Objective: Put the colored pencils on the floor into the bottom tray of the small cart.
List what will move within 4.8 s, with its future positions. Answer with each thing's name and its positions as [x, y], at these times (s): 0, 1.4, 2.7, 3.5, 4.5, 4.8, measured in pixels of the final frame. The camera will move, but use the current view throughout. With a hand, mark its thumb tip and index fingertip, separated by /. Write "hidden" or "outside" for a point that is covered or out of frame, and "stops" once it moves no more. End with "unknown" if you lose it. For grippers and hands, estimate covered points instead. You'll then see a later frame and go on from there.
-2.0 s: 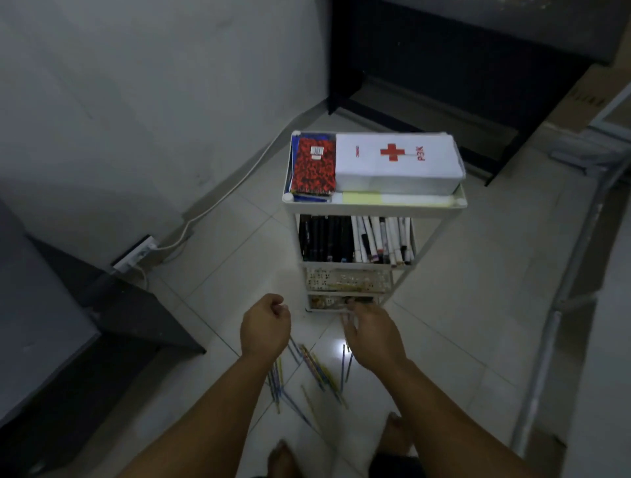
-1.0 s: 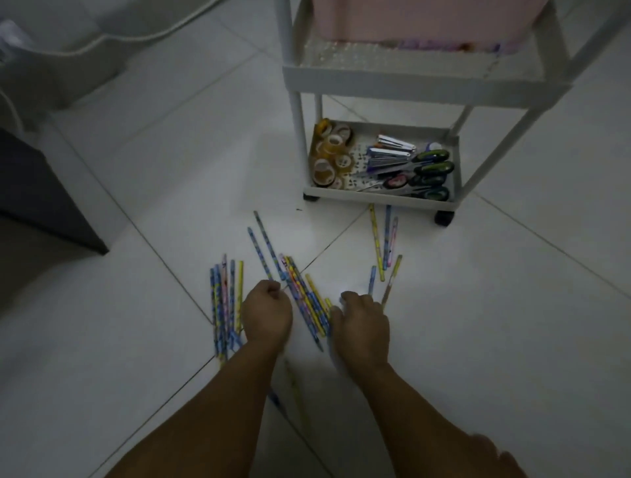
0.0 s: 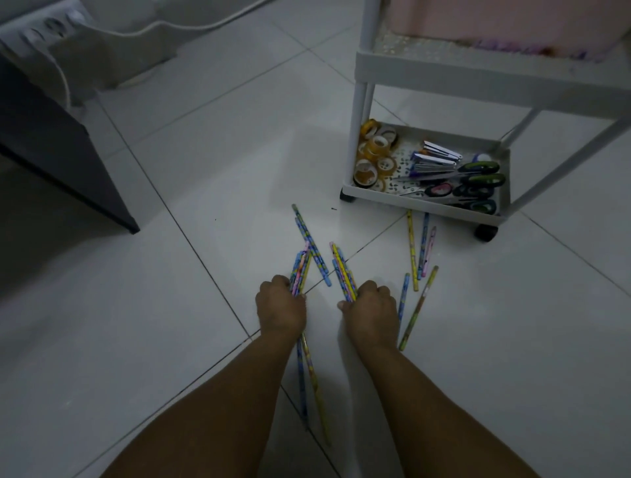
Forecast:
bunch of blue, pink and yellow pencils: [293, 291] [303, 289] [519, 60] [499, 59] stops
large bunch of multicolored pencils: [349, 289] [365, 294] stops
left hand: [303, 295]/[286, 285] [306, 295]/[313, 282] [542, 61]/[533, 40] [354, 178]/[362, 172] [327, 304]/[320, 304] [332, 267]/[321, 271]
right hand: [342, 301]/[363, 296] [401, 244]/[414, 226] [548, 145]/[599, 84] [423, 238]/[425, 212] [423, 288]/[423, 276] [425, 256]/[439, 250]

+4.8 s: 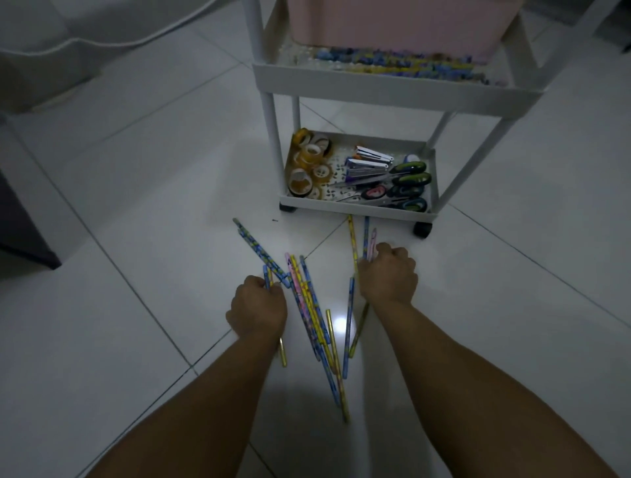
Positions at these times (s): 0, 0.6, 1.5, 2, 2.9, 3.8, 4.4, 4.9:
large bunch of multicolored pencils: [309, 304] [309, 304] [309, 304] [309, 304] [314, 312] [290, 303] [282, 301] [288, 310]
small bunch of yellow and blue pencils: [365, 251] [357, 251] [368, 254] [413, 330] [361, 327] [362, 326] [357, 328] [352, 325]
left hand: [273, 280]/[264, 286] [270, 240]/[257, 251] [267, 243]/[270, 253] [259, 301]/[256, 312] [323, 304]/[307, 301] [292, 286]/[290, 289] [291, 290]/[284, 281] [295, 297]/[293, 297]
right hand: [364, 259]/[379, 252] [359, 254]/[362, 254] [365, 262]/[370, 256] [412, 325]/[423, 323] [356, 322]/[366, 312] [361, 312]/[366, 310] [337, 333]/[364, 319] [348, 324]/[355, 322]

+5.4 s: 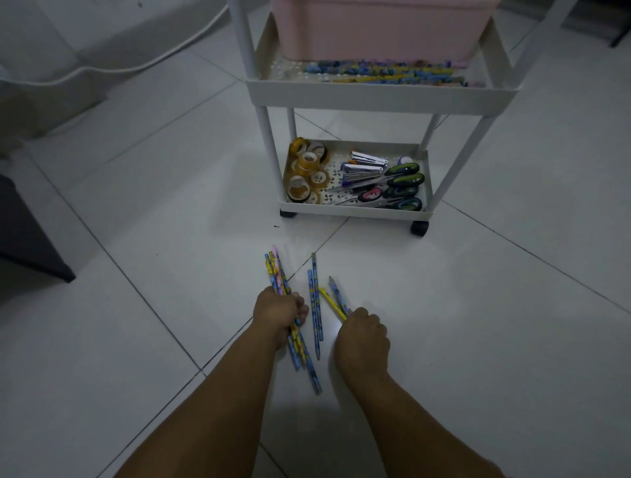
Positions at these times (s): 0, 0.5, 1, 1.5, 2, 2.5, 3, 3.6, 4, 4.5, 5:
large bunch of multicolored pencils: [289, 311] [289, 309] [294, 259] [309, 248] [325, 143] [388, 17] [408, 48] [381, 65] stops
small bunch of yellow and blue pencils: [350, 320] [357, 313] [386, 70] [382, 20] outside outside hidden hidden hidden hidden hidden
pair of blue pencils: [315, 306] [315, 306] [315, 306] [315, 306] [315, 306] [315, 306] [315, 306] [315, 306] [315, 306] [313, 306] [327, 291]
left hand: [293, 301]/[293, 294] [296, 298]/[297, 294] [307, 254]/[304, 253] [313, 252]/[314, 251] [332, 146]/[333, 134] [393, 32]/[397, 15] [421, 55]/[428, 34] [371, 41]/[379, 8] [280, 210]/[283, 196] [287, 321]/[285, 297] [302, 308]/[286, 279]
right hand: [345, 347]/[347, 340] [361, 328]/[358, 322] [378, 167]/[357, 153] [386, 66]/[366, 57] [440, 109]/[429, 77] [429, 151]/[434, 89] [434, 141]/[435, 88] [418, 141]/[430, 89] [336, 265]/[335, 256] [310, 312]/[323, 303] [335, 307]/[335, 303]

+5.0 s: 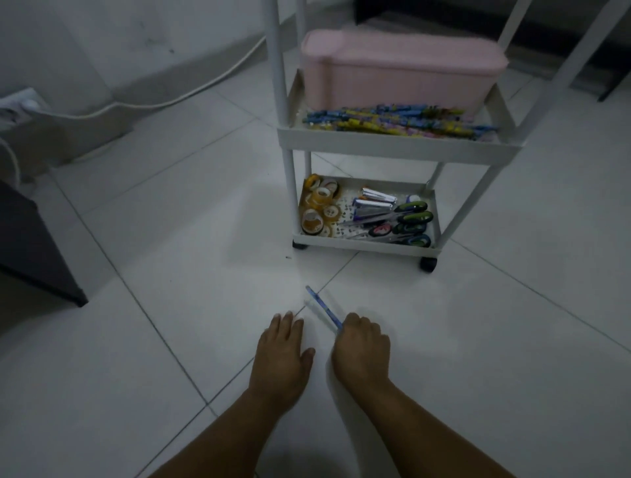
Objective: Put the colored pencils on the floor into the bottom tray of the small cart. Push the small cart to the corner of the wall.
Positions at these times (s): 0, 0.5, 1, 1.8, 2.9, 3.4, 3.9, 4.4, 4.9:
white four-tier rolling cart: [394, 108] [394, 108] [394, 108] [394, 108] outside outside outside outside outside
pair of blue pencils: [340, 326] [427, 99] [424, 114] hidden hidden hidden hidden hidden hidden
left hand: [313, 342]/[297, 312] [337, 198]/[327, 158] [367, 146]/[345, 115] outside unknown
right hand: [346, 342]/[346, 339] [432, 127]/[430, 116] [408, 114]/[398, 102] outside unknown

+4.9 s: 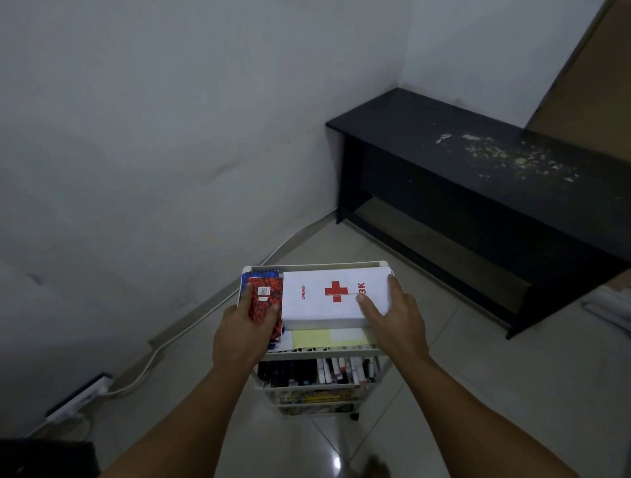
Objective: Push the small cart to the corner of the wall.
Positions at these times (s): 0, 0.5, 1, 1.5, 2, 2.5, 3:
white four-tier rolling cart: [317, 343] [319, 298] [313, 274] [301, 242] [292, 223] [283, 216] [283, 214]
left hand: [275, 303]/[247, 279] [295, 233]/[267, 221] [279, 191]/[259, 184] [271, 163]/[251, 160] [272, 143]/[253, 142] [264, 138]/[248, 135] [263, 138]/[244, 138]
right hand: [364, 295]/[394, 272] [363, 217]/[383, 202] [344, 169]/[357, 161] [326, 143]/[338, 134] [316, 120]/[321, 114] [305, 112]/[309, 110] [303, 112]/[308, 107]

